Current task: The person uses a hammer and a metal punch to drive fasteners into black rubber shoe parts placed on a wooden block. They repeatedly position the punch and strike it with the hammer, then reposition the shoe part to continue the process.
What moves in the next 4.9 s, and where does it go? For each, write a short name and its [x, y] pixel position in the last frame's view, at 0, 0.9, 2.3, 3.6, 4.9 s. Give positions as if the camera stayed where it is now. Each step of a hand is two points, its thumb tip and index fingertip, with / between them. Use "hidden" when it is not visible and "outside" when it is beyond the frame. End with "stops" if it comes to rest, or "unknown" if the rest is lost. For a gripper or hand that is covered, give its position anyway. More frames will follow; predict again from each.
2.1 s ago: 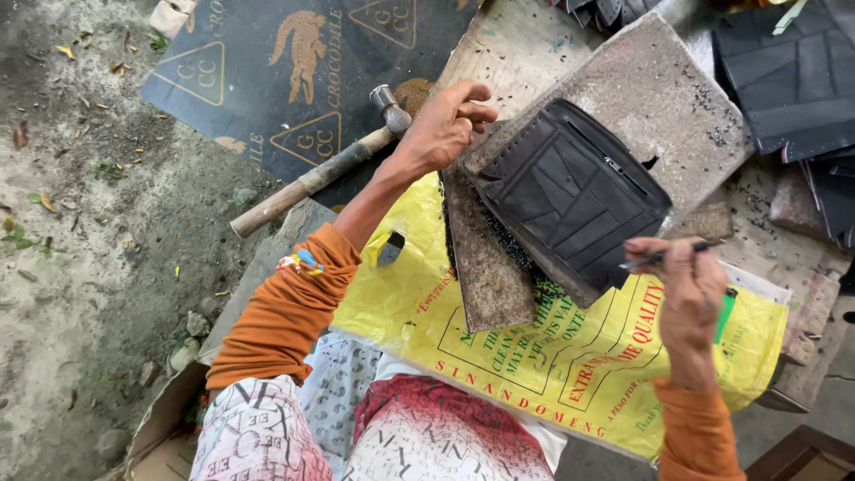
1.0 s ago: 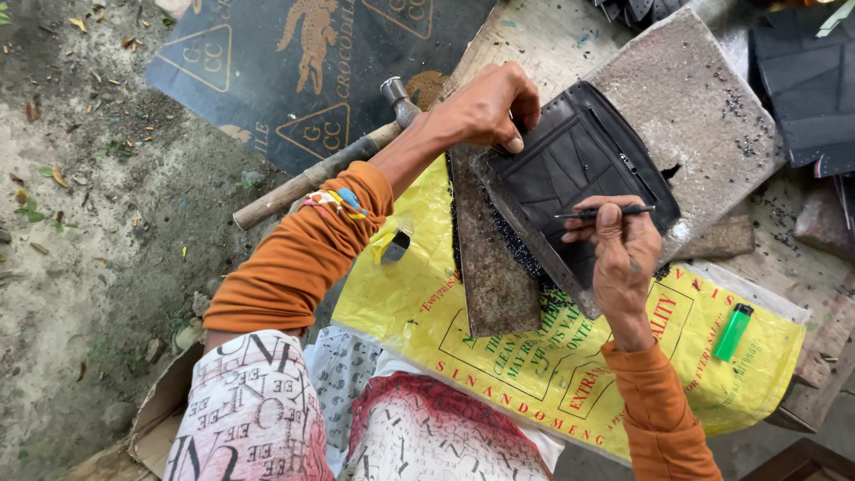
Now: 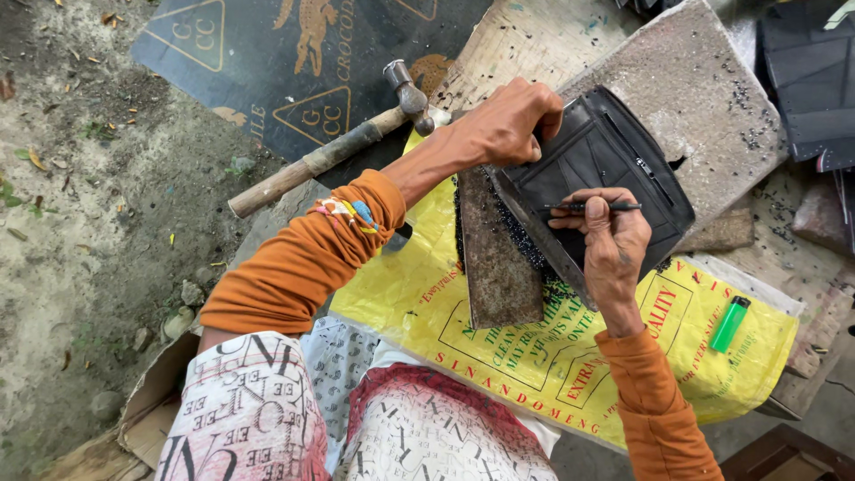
ball-peen hammer with wooden handle: [338, 150] [338, 150] [522, 126] [479, 165] [402, 210]
thin dark metal punch: [592, 207] [552, 161] [543, 145] [568, 151] [548, 154]
left hand: [528, 143]/[538, 139] [521, 128]/[535, 119] [526, 154]/[495, 142] [477, 182]/[452, 174] [413, 221]/[394, 231]
right hand: [595, 199]/[583, 199] [543, 154]/[540, 160] [527, 143]/[525, 142] [568, 143]/[562, 152] [539, 149]/[538, 158]

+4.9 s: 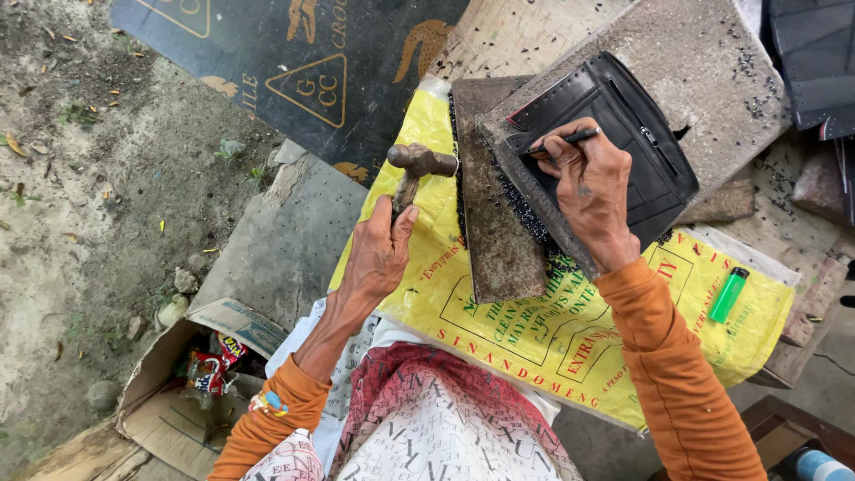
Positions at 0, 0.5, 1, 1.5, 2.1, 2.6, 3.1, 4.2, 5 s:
ball-peen hammer with wooden handle: [402, 198] [406, 189] [507, 127] [491, 131] [445, 151] [482, 103] [407, 78] [422, 135] [508, 121]
thin dark metal punch: [564, 140] [553, 138] [551, 135] [573, 122] [599, 107] [563, 149] [556, 123] [548, 122] hidden
black zippered rubber panel: [612, 147] [612, 147] [612, 147] [612, 147] [598, 168] [628, 165] [610, 178] stops
left hand: [414, 211]/[394, 221] [421, 197]/[398, 208] [524, 147]/[495, 130] [487, 163]/[451, 152] [459, 167]/[430, 154] [513, 118]/[484, 97] [430, 96]/[401, 113] [439, 152]/[403, 158] [514, 139]/[490, 122]
right hand: [554, 135]/[552, 145] [540, 132]/[547, 138] [532, 139]/[539, 130] [542, 141]/[550, 134] [614, 92]/[592, 106] [558, 140]/[553, 146] [540, 122]/[542, 130] [530, 114]/[534, 128] [529, 121]/[536, 121]

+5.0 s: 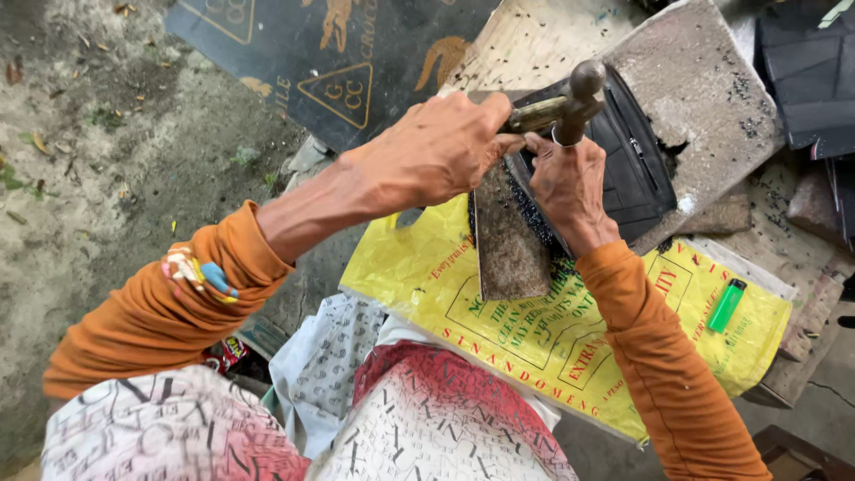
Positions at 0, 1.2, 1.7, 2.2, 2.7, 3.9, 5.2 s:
ball-peen hammer with wooden handle: [516, 120] [575, 38] [479, 104] [493, 102] [582, 91] [483, 123] [532, 144]
thin dark metal punch: hidden [555, 136] [564, 139] [558, 141] hidden [570, 164] hidden
left hand: [521, 138]/[498, 123] [595, 80]/[564, 67] [493, 129]/[454, 128] [510, 126]/[469, 115] [591, 125]/[564, 99] [493, 136]/[470, 133] [526, 169]/[497, 153]
right hand: [534, 130]/[541, 130] [542, 132]/[540, 140] [551, 138]/[552, 149] [544, 138]/[545, 149] [539, 147]/[539, 139] [561, 157]/[559, 164] [552, 159]/[556, 162]

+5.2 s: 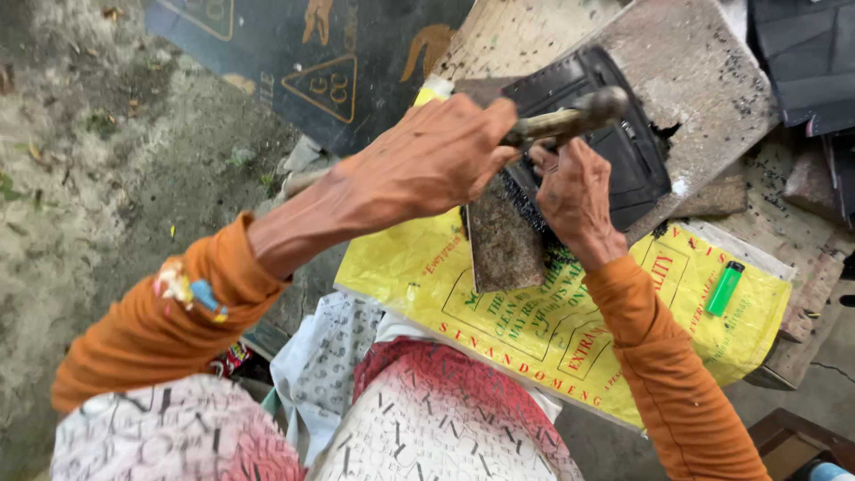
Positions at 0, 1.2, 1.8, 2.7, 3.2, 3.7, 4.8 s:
ball-peen hammer with wooden handle: [517, 132] [524, 103] [575, 59] [483, 151] [472, 140] [458, 113] [566, 121]
thin dark metal punch: hidden [556, 148] [553, 142] [593, 156] [570, 158] [568, 149] hidden
black zippered rubber panel: [598, 147] [598, 147] [598, 147] [574, 133] [596, 132] stops
left hand: [512, 158]/[483, 143] [532, 134]/[502, 118] [559, 123]/[532, 109] [483, 168]/[454, 160] [480, 154]/[453, 159] [468, 132]/[430, 133] [561, 150]/[520, 136]
right hand: [541, 148]/[545, 151] [545, 141]/[547, 152] [544, 144]/[544, 150] [580, 154]/[580, 150] [563, 148]/[563, 160] [558, 147]/[559, 156] [544, 149]/[549, 152]

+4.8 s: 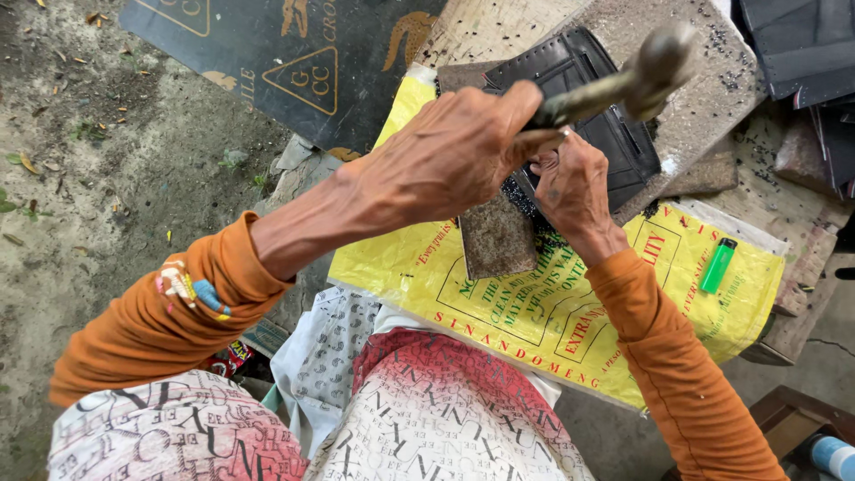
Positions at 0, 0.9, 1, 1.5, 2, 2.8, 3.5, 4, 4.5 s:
ball-peen hammer with wooden handle: [550, 112] [496, 120] [492, 114] [543, 108] [580, 48] [466, 136] [457, 130] [453, 102] [453, 106]
thin dark metal punch: hidden [564, 147] [563, 147] [558, 142] [559, 146] [574, 122] [573, 124] [567, 128] [561, 131]
black zippered rubber panel: [585, 126] [585, 126] [585, 126] [585, 126] [585, 126] [569, 95] [570, 89] [576, 96] [576, 96]
left hand: [546, 142]/[506, 129] [498, 147]/[459, 138] [497, 140]/[460, 126] [543, 143]/[509, 128] [584, 103]/[564, 85] [466, 155]/[432, 150] [465, 146]/[427, 142] [459, 121]/[432, 115] [463, 124]/[427, 119]
right hand: [535, 142]/[540, 144] [554, 141]/[556, 150] [552, 143]/[553, 151] [547, 145]/[549, 150] [544, 148]/[542, 144] [576, 112]/[570, 121] [571, 113]/[568, 124] [554, 129]/[557, 137] [544, 130]/[545, 139]

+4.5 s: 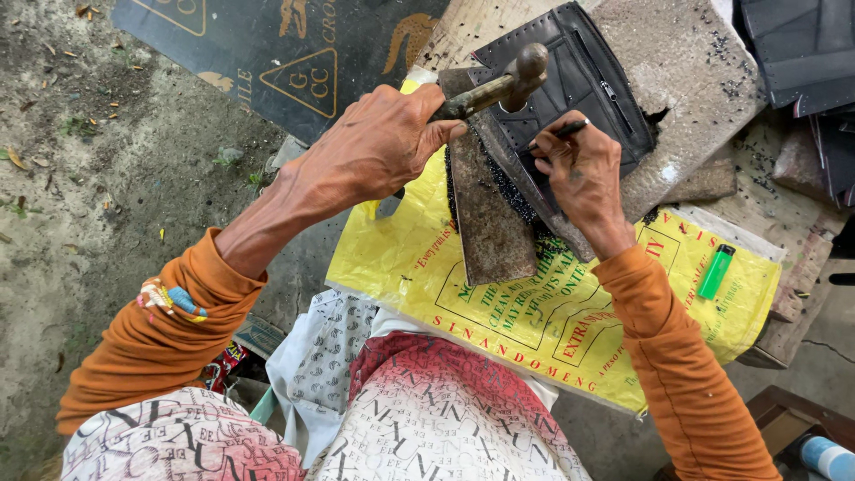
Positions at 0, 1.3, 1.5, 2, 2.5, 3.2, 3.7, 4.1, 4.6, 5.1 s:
ball-peen hammer with wooden handle: [452, 108] [549, 55] [490, 120] [462, 134] [470, 112] [565, 58] [503, 132] [496, 131] [530, 134] [525, 133]
thin dark metal punch: [558, 134] [542, 134] [542, 135] [564, 142] [566, 144] [551, 144] [552, 153] [565, 147] [554, 151] [554, 150]
left hand: [461, 127]/[425, 121] [547, 82]/[519, 70] [490, 143]/[452, 139] [469, 151]/[434, 150] [476, 131]/[435, 134] [561, 97]/[534, 74] [510, 156]/[470, 148] [505, 154]/[464, 142] [543, 143]/[503, 134] [527, 146]/[499, 151]

